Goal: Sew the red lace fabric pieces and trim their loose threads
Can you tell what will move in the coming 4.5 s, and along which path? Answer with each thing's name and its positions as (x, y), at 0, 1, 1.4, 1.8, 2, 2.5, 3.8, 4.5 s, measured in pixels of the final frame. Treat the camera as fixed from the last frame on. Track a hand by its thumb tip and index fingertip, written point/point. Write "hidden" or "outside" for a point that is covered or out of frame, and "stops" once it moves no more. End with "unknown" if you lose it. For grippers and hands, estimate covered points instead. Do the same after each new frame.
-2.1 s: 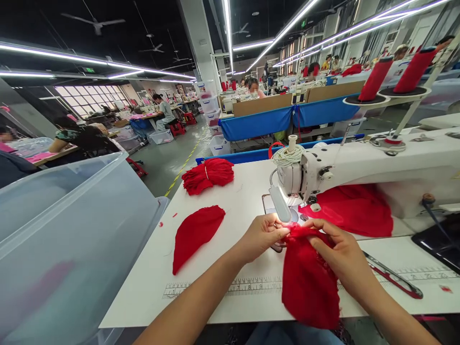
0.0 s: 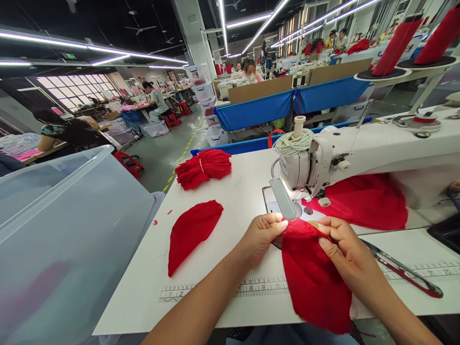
red lace fabric piece: (314, 276) (315, 274) (318, 284) (310, 290) (297, 286) (296, 287) (301, 279) (303, 279)
left hand: (293, 222)/(285, 233) (297, 226)/(290, 232) (311, 252)/(309, 253) (296, 244)/(299, 249) (282, 230)/(290, 237) (292, 224)/(287, 244) (297, 225)/(289, 243) (296, 226)/(288, 245)
right hand: (319, 234)/(315, 224) (317, 232)/(315, 218) (309, 222)/(294, 226) (304, 255)/(291, 245) (300, 259)/(301, 262) (301, 247)/(287, 240) (304, 226)/(297, 227) (310, 223)/(310, 234)

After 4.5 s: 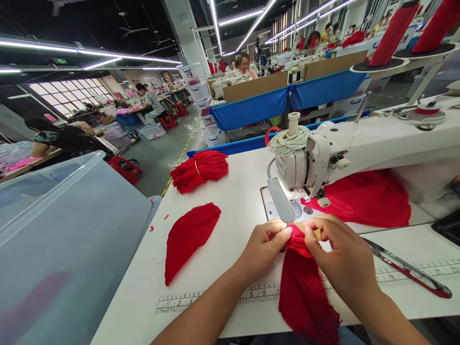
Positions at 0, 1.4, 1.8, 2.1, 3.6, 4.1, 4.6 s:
red and black thread snips: (407, 268) (378, 256) (324, 246) (318, 241) (347, 238) (347, 241) (321, 239)
left hand: (295, 228)/(288, 249) (293, 225)/(289, 240) (295, 224)/(298, 239) (298, 228)/(300, 242) (300, 231)/(301, 251) (300, 232)/(299, 251) (300, 230)/(310, 240)
right hand: (310, 225)/(310, 236) (354, 258)/(350, 253) (320, 250)/(312, 231) (318, 245)/(308, 227) (323, 228)/(323, 232) (322, 228)/(322, 234) (320, 246)/(311, 226)

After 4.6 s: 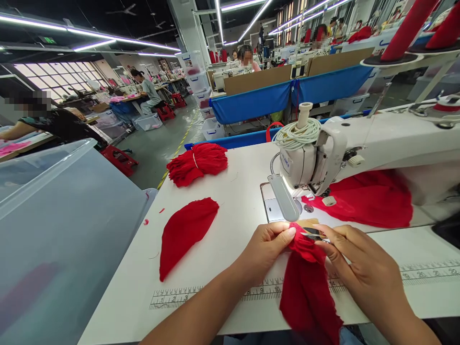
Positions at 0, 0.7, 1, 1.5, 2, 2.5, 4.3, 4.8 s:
red lace fabric piece: (306, 287) (306, 287) (307, 292) (306, 287) (308, 288) (308, 289) (339, 329) outside
red and black thread snips: (323, 239) (331, 240) (323, 248) (334, 237) (357, 239) (361, 238) (425, 318) (409, 283)
left hand: (304, 229)/(313, 240) (301, 228)/(297, 255) (306, 240)/(317, 254) (304, 234)/(305, 248) (304, 231)/(306, 242) (301, 230)/(302, 244) (328, 324)/(323, 299) (281, 336)/(274, 337)
right hand: (322, 246)/(313, 225) (322, 237)/(310, 225) (308, 239)/(302, 240) (323, 234)/(319, 227) (334, 229)/(334, 232) (339, 226)/(338, 230) (365, 288)/(358, 303) unknown

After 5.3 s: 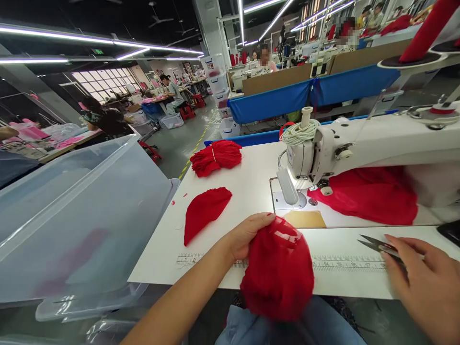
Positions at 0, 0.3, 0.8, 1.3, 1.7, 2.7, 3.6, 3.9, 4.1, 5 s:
red lace fabric piece: (277, 269) (307, 275) (327, 282) (303, 272) (325, 278) (339, 252) (379, 191) (362, 196) (374, 197) (374, 197)
red lace fabric piece: (206, 211) (206, 211) (206, 211) (206, 211) (206, 211) (206, 211) (206, 211) (206, 211) (206, 211) (285, 263)
red and black thread snips: (390, 251) (401, 252) stops
left hand: (278, 216)/(277, 224) (310, 225)/(301, 233) (318, 238)/(318, 236) (316, 222)/(316, 223) (316, 229)/(314, 226) (308, 218)/(305, 213) (358, 197)/(345, 170) (363, 227)/(360, 205) (278, 228)/(278, 232) (271, 231)/(277, 228)
right hand: (386, 255)/(380, 240) (326, 241)/(318, 242) (329, 237)/(325, 245) (326, 223)/(324, 223) (319, 248)/(317, 228) (346, 216)/(344, 213) (381, 176)/(394, 168) unknown

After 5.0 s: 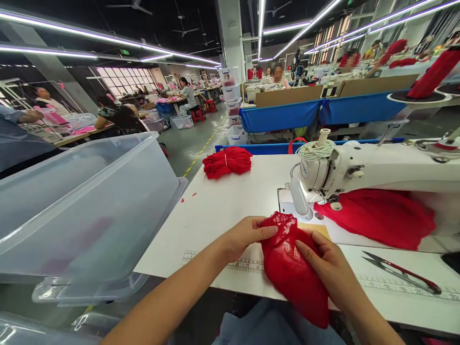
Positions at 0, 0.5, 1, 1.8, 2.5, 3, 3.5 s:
red lace fabric piece: (293, 268) (304, 265) (310, 271) (317, 274) (314, 257) (310, 256) (294, 239)
left hand: (285, 235)/(288, 234) (294, 227)/(292, 224) (298, 236)/(298, 236) (317, 239)/(312, 233) (313, 231)/(312, 223) (297, 223)/(300, 229) (287, 228)/(297, 227)
right hand: (296, 240)/(291, 238) (324, 237)/(316, 241) (318, 234)/(311, 233) (322, 227)/(316, 226) (319, 238)/(319, 234) (323, 240)/(320, 235) (305, 245)/(304, 256)

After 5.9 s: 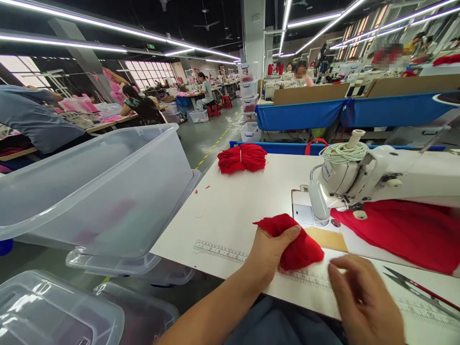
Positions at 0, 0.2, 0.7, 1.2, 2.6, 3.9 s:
red lace fabric piece: (293, 243) (297, 251) (289, 259) (298, 270) (304, 252) (306, 259)
red and black thread snips: (425, 294) (425, 294) (425, 294) (425, 294) (409, 297) (346, 247)
left hand: (301, 225)/(295, 233) (312, 234)/(306, 243) (291, 216)/(286, 228) (293, 221)/(286, 236) (333, 251)/(325, 250) (320, 230)/(317, 236)
right hand: (327, 266)/(330, 263) (303, 254)/(313, 273) (295, 276)/(308, 305) (312, 279)/(316, 286) (405, 284)/(396, 283) (332, 239)/(332, 235)

